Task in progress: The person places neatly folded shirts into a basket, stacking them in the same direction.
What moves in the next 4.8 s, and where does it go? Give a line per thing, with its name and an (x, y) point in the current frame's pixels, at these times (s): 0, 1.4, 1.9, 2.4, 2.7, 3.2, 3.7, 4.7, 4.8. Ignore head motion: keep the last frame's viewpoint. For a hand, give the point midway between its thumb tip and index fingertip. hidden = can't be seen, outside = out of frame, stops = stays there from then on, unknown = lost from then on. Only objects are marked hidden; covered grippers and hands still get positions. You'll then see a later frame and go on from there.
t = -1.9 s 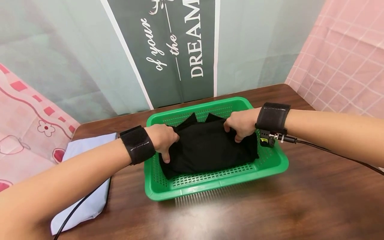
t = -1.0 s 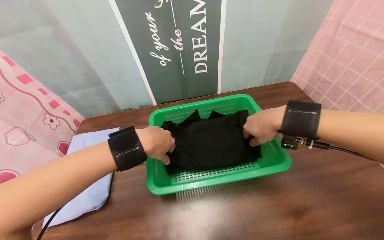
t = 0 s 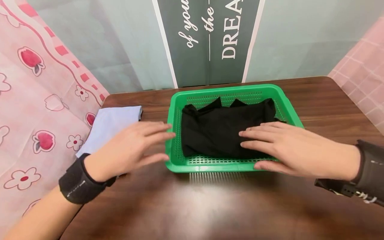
light blue folded shirt: (109, 135) (109, 135) (109, 135) (109, 135) (109, 135) (109, 135) (107, 140) (117, 147) (118, 149)
green plastic basket: (232, 130) (235, 116) (235, 114) stops
left hand: (173, 149) (181, 149) (184, 140) (164, 116) (144, 116) (118, 142) (123, 144) (125, 159) (125, 161)
right hand: (252, 157) (258, 150) (257, 141) (254, 131) (260, 129) (253, 134) (251, 135) (254, 137) (253, 137)

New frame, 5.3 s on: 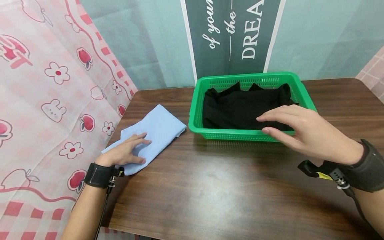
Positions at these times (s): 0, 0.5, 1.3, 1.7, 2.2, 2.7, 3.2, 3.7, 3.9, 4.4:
light blue folded shirt: (148, 138) (150, 138) (152, 137) (153, 141) (153, 141) (153, 140) (154, 146) (153, 149) (155, 151) (159, 158)
left hand: (151, 154) (153, 148) (151, 146) (148, 150) (152, 135) (163, 142) (164, 151) (163, 155) (164, 157) (169, 164)
right hand: (265, 127) (268, 127) (264, 128) (265, 128) (262, 130) (268, 128) (266, 131) (264, 134) stops

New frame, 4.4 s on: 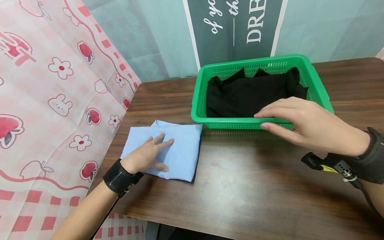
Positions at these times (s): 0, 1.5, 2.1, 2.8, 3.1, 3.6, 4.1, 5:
light blue folded shirt: (163, 149) (191, 165) (200, 167) (214, 172) (220, 170) (222, 171) (243, 172) (254, 173)
left hand: (173, 156) (205, 171) (214, 176) (229, 180) (236, 179) (219, 180) (221, 183) (216, 177)
right hand: (267, 125) (267, 129) (263, 136) (241, 168) (240, 180) (243, 182) (268, 185) (311, 179)

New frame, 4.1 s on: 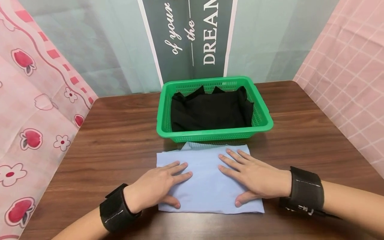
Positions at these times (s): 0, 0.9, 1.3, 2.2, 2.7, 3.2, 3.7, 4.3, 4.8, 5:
light blue folded shirt: (209, 179) (218, 178) (218, 178) (219, 184) (218, 189) (219, 192) (221, 185) (221, 159) (225, 147) (226, 141)
left hand: (189, 193) (184, 188) (171, 178) (184, 168) (186, 176) (192, 178) (193, 173) (191, 157) (190, 145) (189, 138)
right hand: (230, 187) (262, 176) (272, 172) (246, 158) (247, 168) (248, 173) (250, 172) (265, 155) (277, 143) (282, 138)

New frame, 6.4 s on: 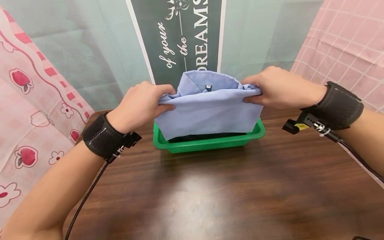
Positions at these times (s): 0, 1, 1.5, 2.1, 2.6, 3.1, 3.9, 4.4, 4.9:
light blue folded shirt: (209, 109) (208, 118) (208, 119) (206, 120) stops
left hand: (177, 103) (181, 117) (180, 115) (175, 110) (176, 107) (175, 108) (180, 105) (197, 125) (193, 130)
right hand: (254, 99) (242, 113) (240, 113) (236, 109) (234, 106) (232, 105) (229, 99) (204, 119) (211, 120)

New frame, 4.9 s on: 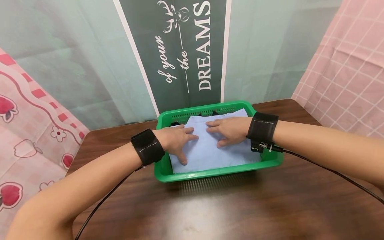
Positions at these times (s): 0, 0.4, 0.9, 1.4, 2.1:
left hand: (196, 151) (187, 150) (181, 151) (181, 150) (188, 153)
right hand: (216, 139) (231, 136) (246, 137) (244, 138) (238, 138)

